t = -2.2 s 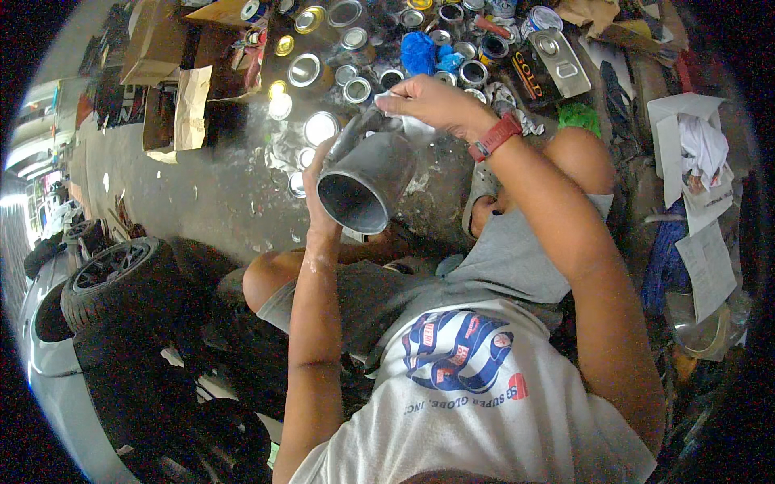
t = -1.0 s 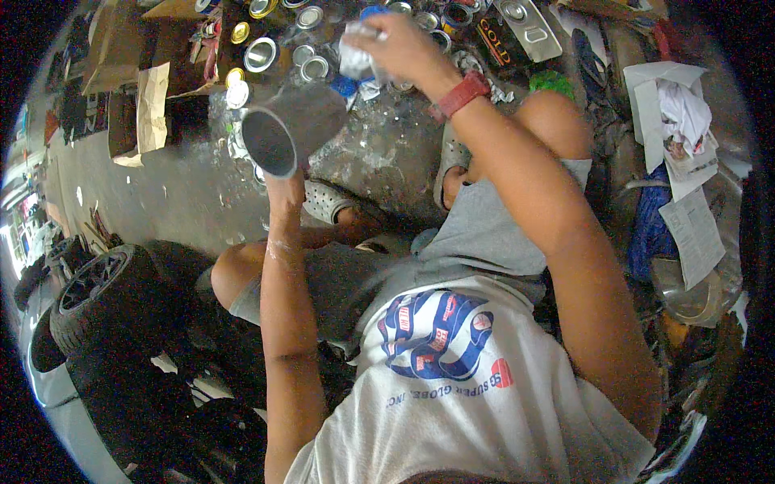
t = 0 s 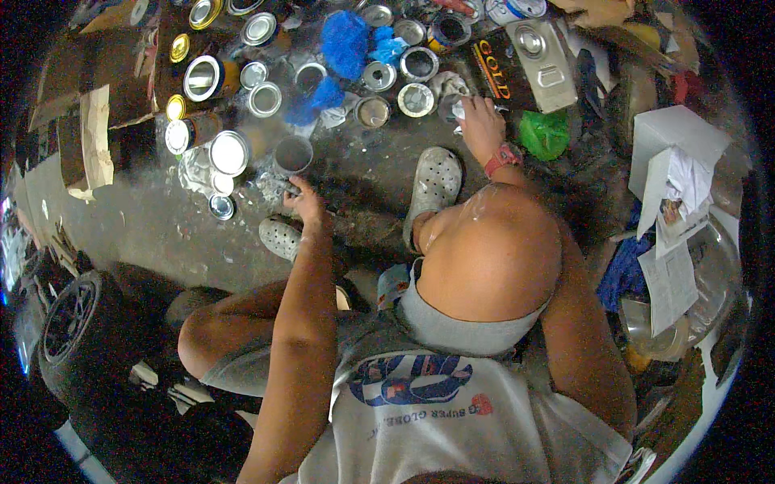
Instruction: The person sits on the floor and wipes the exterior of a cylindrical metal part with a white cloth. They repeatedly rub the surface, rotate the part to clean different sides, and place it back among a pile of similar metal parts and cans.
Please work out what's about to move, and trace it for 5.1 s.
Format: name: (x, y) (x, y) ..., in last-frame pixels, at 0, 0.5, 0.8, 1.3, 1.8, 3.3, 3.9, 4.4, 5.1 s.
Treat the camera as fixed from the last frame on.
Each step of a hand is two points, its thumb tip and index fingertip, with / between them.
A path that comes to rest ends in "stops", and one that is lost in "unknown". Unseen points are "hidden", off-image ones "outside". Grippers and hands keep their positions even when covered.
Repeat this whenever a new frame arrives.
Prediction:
spray gun with cylindrical metal cup: (292, 159) (307, 166) (300, 179) stops
white cloth: (461, 111) (461, 106) (464, 102) (195, 265) (190, 238) (217, 218) (217, 226) (232, 207) (233, 204)
round metal cup lid: (453, 111) (456, 119) (456, 123) (202, 355) (153, 279) (198, 230) (190, 244) (191, 231) (198, 223)
left hand: (291, 173)/(289, 185) (311, 177)/(292, 188) (309, 188)/(289, 201) (192, 303)/(180, 205) (148, 273)/(148, 194) (172, 229)/(196, 170) (186, 228)/(193, 168) (171, 215)/(199, 169) (175, 195)/(200, 169)
right hand: (460, 119)/(464, 99) (462, 106)/(462, 95) (460, 99)/(459, 85) (191, 279)/(170, 250) (185, 264)/(168, 218) (229, 216)/(210, 193) (209, 233)/(197, 195) (211, 192)/(202, 158) (223, 228)/(223, 197)

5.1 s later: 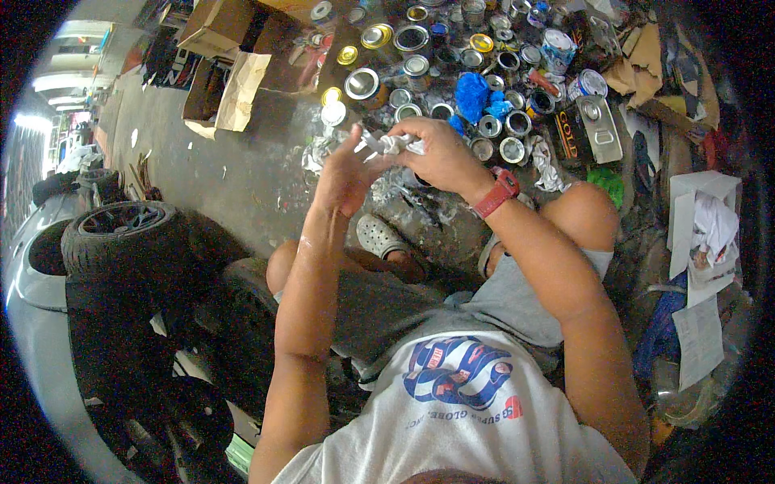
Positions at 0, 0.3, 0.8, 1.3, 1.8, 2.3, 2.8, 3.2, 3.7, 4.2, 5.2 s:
white cloth: (400, 145) (412, 146) (406, 151) (413, 143) (413, 142) (413, 141) (407, 131) (415, 151) (394, 128) (417, 149) (406, 137)
round metal cup lid: (371, 145) (387, 132) (387, 138) (379, 135) (388, 135) (393, 128) (377, 131) (377, 136) (376, 143) (393, 134) (388, 133)
left hand: (355, 126)/(372, 125) (365, 123)/(376, 116) (379, 131)/(386, 121) (362, 125)/(375, 113) (386, 128)/(394, 114) (389, 128)/(395, 121) (363, 117)/(385, 112) (387, 128)/(402, 122) (376, 130)/(383, 119) (388, 129)/(390, 114) (372, 122)/(387, 113)
right hand: (387, 156)/(392, 141) (392, 140)/(400, 134) (389, 129)/(399, 121) (391, 149)/(390, 134) (395, 128)/(397, 124) (399, 117)/(412, 108) (390, 146)/(388, 121) (394, 135)/(400, 126) (399, 134)/(405, 126) (400, 137)/(401, 131) (400, 122)/(405, 121)

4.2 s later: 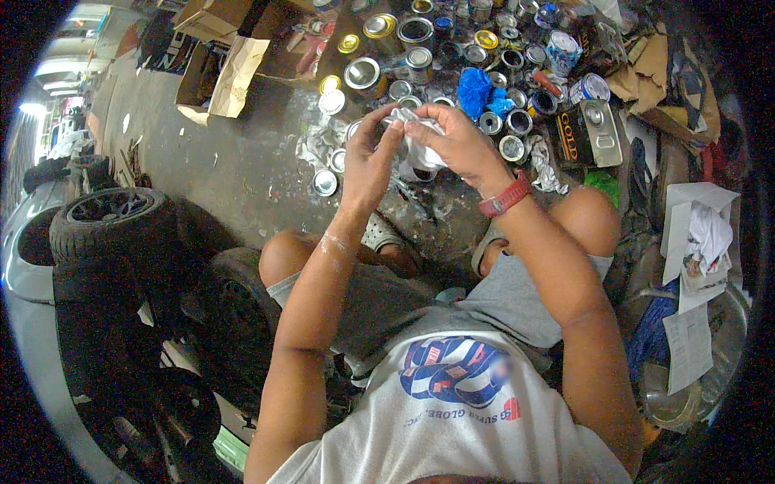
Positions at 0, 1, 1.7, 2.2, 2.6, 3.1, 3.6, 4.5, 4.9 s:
white cloth: (419, 143) (408, 130) (407, 132) (409, 140) (409, 136) (412, 131) (411, 145) (438, 110) (401, 126)
round metal cup lid: (395, 126) (390, 125) (391, 121) (394, 123) (395, 122) (394, 122) (393, 124) (410, 134) (397, 141)
left hand: (391, 120)/(392, 106) (374, 112)/(388, 105) (379, 113)/(389, 111) (389, 116)/(395, 107) (395, 120)/(394, 103) (387, 115)/(390, 101) (382, 117)/(389, 109) (384, 128)/(390, 132) (389, 129)/(391, 132)
right hand: (403, 129)/(403, 123) (404, 114)/(407, 114) (402, 120)/(407, 117) (404, 117)/(405, 120) (404, 116)/(405, 115) (408, 111)/(409, 112) (402, 119)/(404, 120) (429, 88)/(432, 90) (409, 137)/(396, 106)

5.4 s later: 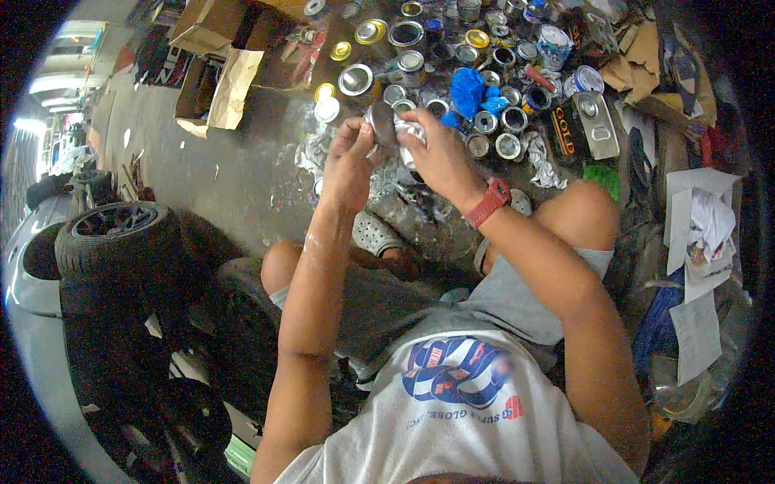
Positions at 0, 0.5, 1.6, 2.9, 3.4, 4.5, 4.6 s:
white cloth: (409, 140) (385, 132) (421, 140) (418, 143) (431, 153) (409, 147) (412, 154)
round metal cup lid: (383, 125) (375, 126) (387, 112) (398, 124) (399, 146) (383, 142) (383, 141)
left hand: (369, 124)/(376, 126) (370, 125)/(374, 126) (349, 113)/(368, 114) (396, 132)/(390, 109) (415, 160)/(402, 112) (379, 138)/(387, 120) (379, 140)/(383, 119)
right hand: (403, 139)/(404, 112) (398, 145)/(384, 124) (408, 117)/(410, 108) (404, 132)/(410, 107) (417, 111)/(425, 101) (409, 147)/(406, 115) (408, 144)/(406, 113)

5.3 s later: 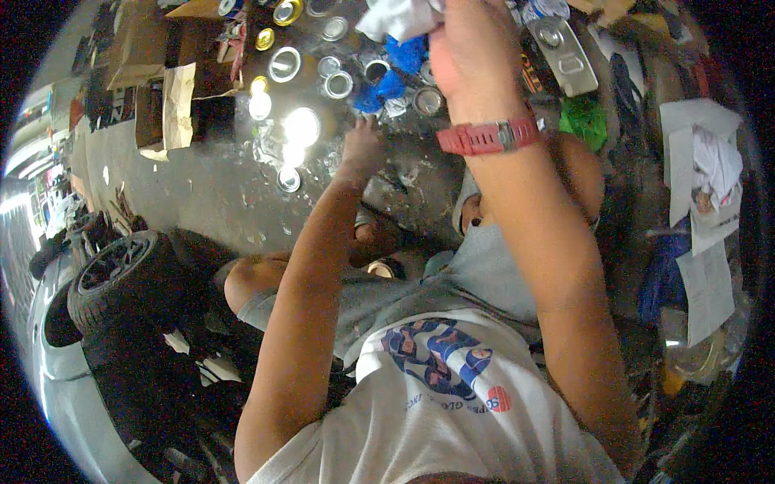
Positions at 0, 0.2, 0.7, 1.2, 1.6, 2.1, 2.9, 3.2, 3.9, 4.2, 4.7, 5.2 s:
white cloth: (400, 17) outside (402, 10) (284, 101) (287, 109) (279, 110) (309, 110) (307, 105) (332, 103) (334, 98) (314, 100) (319, 101)
left hand: (380, 144)/(381, 129) (396, 137)/(394, 133) (395, 144)/(392, 135) (236, 118)/(296, 71) (226, 139)/(305, 98) (287, 131)/(272, 106) (325, 137)/(313, 110) (319, 129)/(317, 108) (320, 132)/(316, 109) (324, 142)/(316, 106) (269, 118)/(310, 102) (236, 134)/(300, 106)
right hand: outside outside outside (300, 106)/(273, 79) (306, 114)/(275, 102) (308, 85)/(305, 94) (314, 94)/(315, 86) (321, 81)/(307, 81) (353, 120)/(349, 108) (345, 125)/(342, 113) (319, 98)/(319, 81) (316, 92)/(309, 84)

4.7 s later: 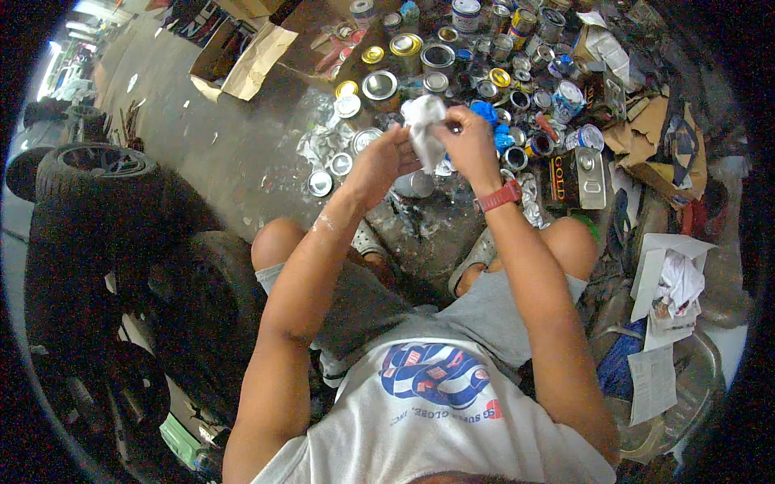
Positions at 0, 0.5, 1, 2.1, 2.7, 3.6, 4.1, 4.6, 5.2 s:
spray gun with cylindrical metal cup: (414, 186) (414, 186) (414, 186) (399, 188) (401, 162) (326, 184) (340, 169) (359, 166) (373, 159)
white cloth: (425, 128) (427, 132) (411, 129) (485, 111) (435, 134) (438, 218) (426, 211) (428, 199) (432, 188)
round metal cup lid: (420, 183) (420, 183) hidden (402, 184) (379, 154) (247, 158) (260, 145) (270, 134) (291, 133)
left hand: (393, 120)/(422, 128) (360, 114)/(414, 126) (360, 108)/(404, 114) (396, 207)/(385, 216) (395, 184)/(396, 198) (331, 183)/(332, 183) (342, 173)/(349, 183) (359, 168)/(363, 185) (362, 160)/(369, 182)
right hand: (432, 129)/(436, 117) (431, 123)/(426, 114) (409, 147)/(402, 127) (497, 94)/(499, 80) (430, 122)/(425, 120) (412, 193)/(403, 193) (407, 181)/(405, 166) (405, 162)/(403, 146) (418, 156)/(413, 146)

